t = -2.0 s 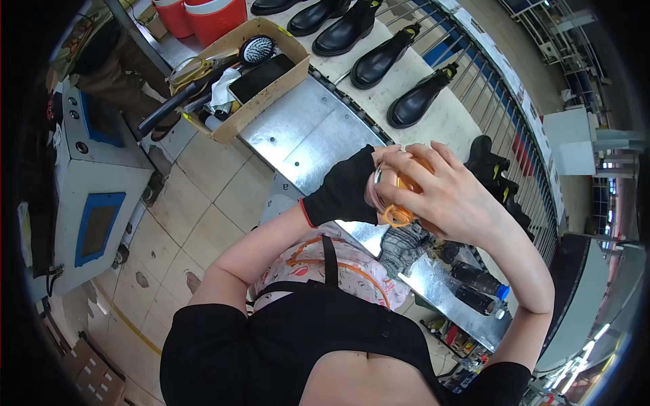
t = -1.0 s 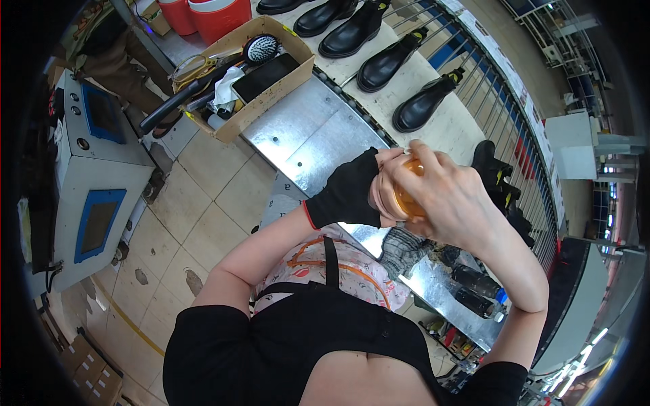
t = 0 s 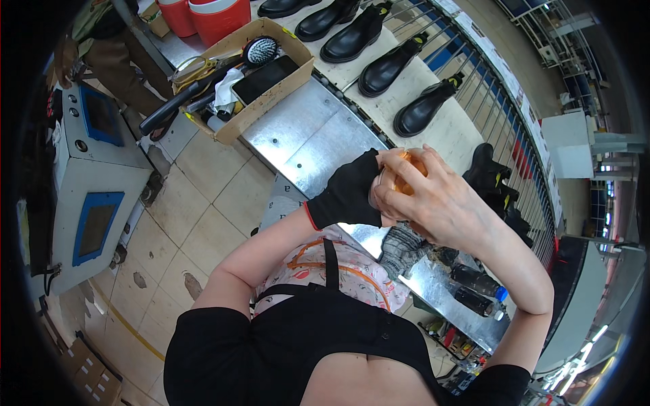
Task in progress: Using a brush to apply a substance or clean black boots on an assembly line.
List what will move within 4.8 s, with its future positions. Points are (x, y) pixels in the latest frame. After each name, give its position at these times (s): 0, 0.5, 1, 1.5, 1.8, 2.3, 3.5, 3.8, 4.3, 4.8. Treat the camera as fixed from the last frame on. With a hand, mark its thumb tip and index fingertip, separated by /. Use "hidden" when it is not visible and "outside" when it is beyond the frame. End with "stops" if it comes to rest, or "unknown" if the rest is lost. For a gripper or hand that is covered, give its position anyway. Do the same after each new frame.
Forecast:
pink bottle with orange lid: (398, 183) (405, 191) (398, 191) (396, 189) (390, 185) outside (180, 26) stops
left hand: (397, 221)/(399, 156) (398, 227)/(402, 161) (393, 225)/(393, 159) (390, 217)/(389, 156) (390, 209)/(379, 149) (182, 6)/outside (206, 8)/(182, 1) (408, 246)/(413, 226) (430, 246)/(430, 230) (440, 222)/(436, 222)
right hand: (405, 210)/(395, 186) (400, 224)/(398, 165) (403, 196)/(437, 164) (408, 222)/(395, 167) (396, 224)/(384, 174) (430, 173)/(454, 86) (392, 279)/(408, 261) (413, 256)/(427, 240) (434, 240)/(455, 229) (424, 234)/(436, 226)

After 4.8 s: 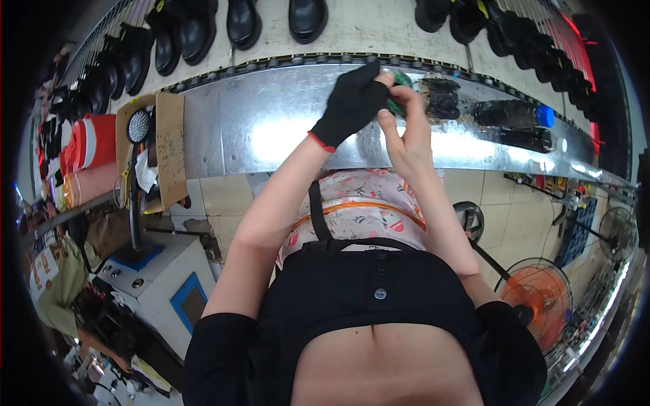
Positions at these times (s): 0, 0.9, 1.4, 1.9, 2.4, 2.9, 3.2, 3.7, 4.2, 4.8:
syringe applicator: (413, 132) (413, 132) (413, 132) (413, 132) (413, 132) (413, 132) (407, 128) (434, 142) (443, 149) (448, 141)
black ankle boot: (308, 16) (308, 16) (308, 16) (308, 16) (308, 16) (308, 16) (319, 5) (302, 35) (292, 113) (291, 101)
left hand: (391, 87)/(391, 88) (377, 193)/(382, 183) (323, 112)/(295, 87) (379, 154)/(376, 134) (375, 174)/(380, 160) (330, 44)/(321, 27) outside (302, 20)/(290, 9) (274, 101)/(263, 83) (216, 51)/(275, 75)
right hand: (381, 115)/(390, 95) (379, 68)/(365, 55) (335, 109)/(319, 94) (329, 119)/(322, 106) (306, 155)/(299, 137) (406, 143)/(415, 126) (406, 148)/(417, 131) (428, 158)/(440, 147) (424, 158)/(429, 153) (445, 155)/(453, 146)

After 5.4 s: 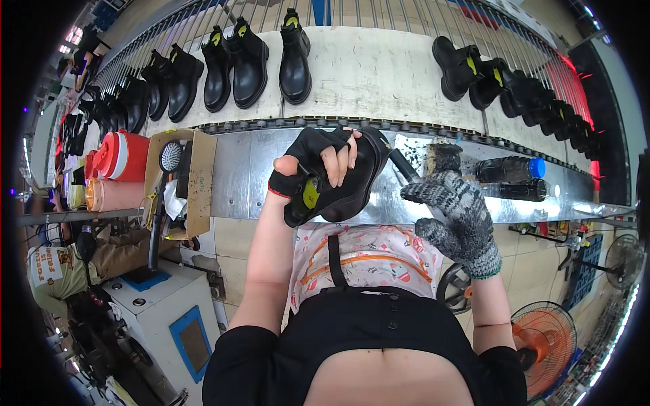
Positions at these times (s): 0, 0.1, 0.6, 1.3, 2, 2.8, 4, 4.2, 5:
syringe applicator: (408, 173) (406, 173) (400, 175) (396, 171) (368, 164) (352, 180) (393, 187) (400, 184) (393, 179)
black ankle boot: (340, 178) (342, 177) (342, 176) (326, 174) (300, 166) (287, 154) (309, 151) (306, 154) (330, 184)
left hand: (264, 168)/(328, 184) (265, 169)/(329, 184) (267, 174)/(330, 185) (267, 168)/(328, 182) (232, 142)/(294, 157) (211, 127)/(254, 130) (266, 107)/(261, 101) (278, 122)/(261, 112) (328, 198)/(298, 180)
right hand: (414, 225)/(413, 189) (409, 231)/(411, 190) (405, 239)/(407, 191) (404, 230)/(400, 186) (380, 222)/(370, 179) (368, 205)/(356, 194) (428, 170)/(395, 180) (433, 166)/(401, 177) (395, 185)/(388, 180)

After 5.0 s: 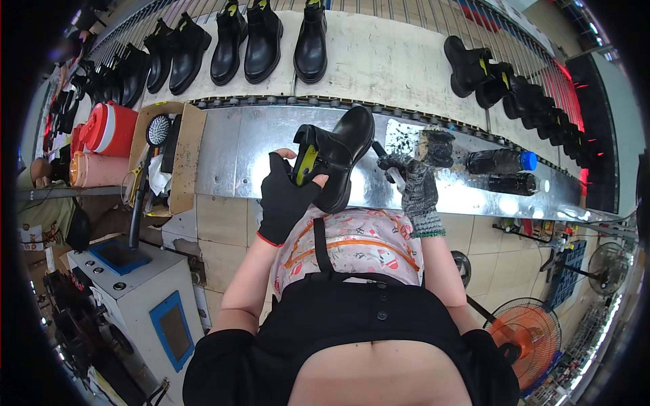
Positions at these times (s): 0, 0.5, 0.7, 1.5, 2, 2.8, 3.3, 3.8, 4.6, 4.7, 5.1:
syringe applicator: (388, 163) (376, 183) (384, 198) (394, 202) (438, 170) (396, 161) (404, 105) (438, 189) (433, 171) (430, 170) (407, 173)
black ankle boot: (333, 157) (331, 161) (332, 163) (338, 150) (337, 123) (337, 144) (340, 120) (349, 133) (357, 146) stops
left hand: (322, 177)/(292, 157) (317, 197)/(299, 167) (324, 202)/(315, 175) (326, 171)/(332, 163) (305, 135)/(329, 133) (300, 153)/(324, 148) (322, 135)/(304, 104) (331, 147)/(308, 126) (342, 163)/(316, 146) stops
right hand: (390, 169)/(383, 163) (382, 188)/(375, 182) (384, 196)/(380, 190) (405, 244)/(397, 225) (431, 192)/(440, 178) (406, 166)/(413, 136) (395, 137)/(399, 110) (430, 206)/(446, 189) (434, 205)/(432, 195) (431, 206)/(430, 190) (402, 234)/(406, 196)

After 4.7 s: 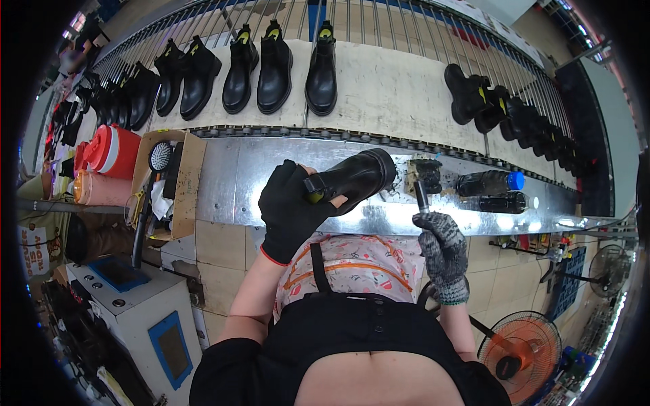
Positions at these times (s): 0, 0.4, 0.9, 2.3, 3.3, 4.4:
syringe applicator: (421, 199) (399, 204) (411, 210) (437, 211) (470, 248) (429, 216)
black ankle boot: (352, 180) (353, 180) (351, 180) (441, 93) stops
left hand: (338, 196)/(315, 182) (339, 198)/(315, 183) (336, 197)/(312, 183) (324, 274)/(348, 260) outside/(495, 381) (393, 105)/(387, 94)
right hand: (423, 233)/(422, 217) (395, 261)/(398, 225) (419, 240)/(420, 215) (424, 216)/(420, 217) (458, 260)/(471, 241) (418, 231)/(421, 223)

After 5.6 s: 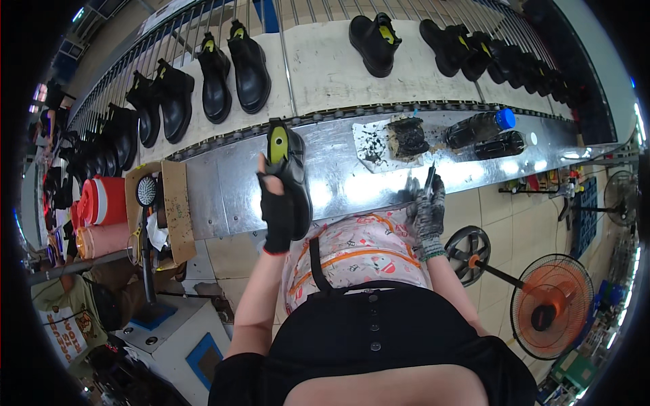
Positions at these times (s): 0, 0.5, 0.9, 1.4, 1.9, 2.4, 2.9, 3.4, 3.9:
syringe applicator: (429, 183) (420, 173) (376, 158) (344, 158) (330, 159) (315, 168) (312, 185) (344, 196) (362, 186)
black ankle boot with zipper: (290, 178) (284, 181) (278, 186) (276, 184) (268, 182) (261, 174) (254, 172) (259, 165) (282, 152)
left hand: (286, 172)/(269, 153) (246, 108)/(277, 142) (236, 131)/(275, 174) (233, 134)/(277, 174) (222, 130)/(260, 166) (204, 132)/(238, 161) (191, 141)/(223, 161) (194, 135)/(223, 144) (235, 108)/(244, 105)
right hand: (417, 189)/(428, 176) (421, 186)/(423, 178) (394, 195)/(385, 179) (362, 214)/(354, 178) (351, 200)/(340, 178) (336, 210)/(319, 185) (336, 196)/(321, 196) (359, 187)/(348, 198) (401, 158)/(362, 178)

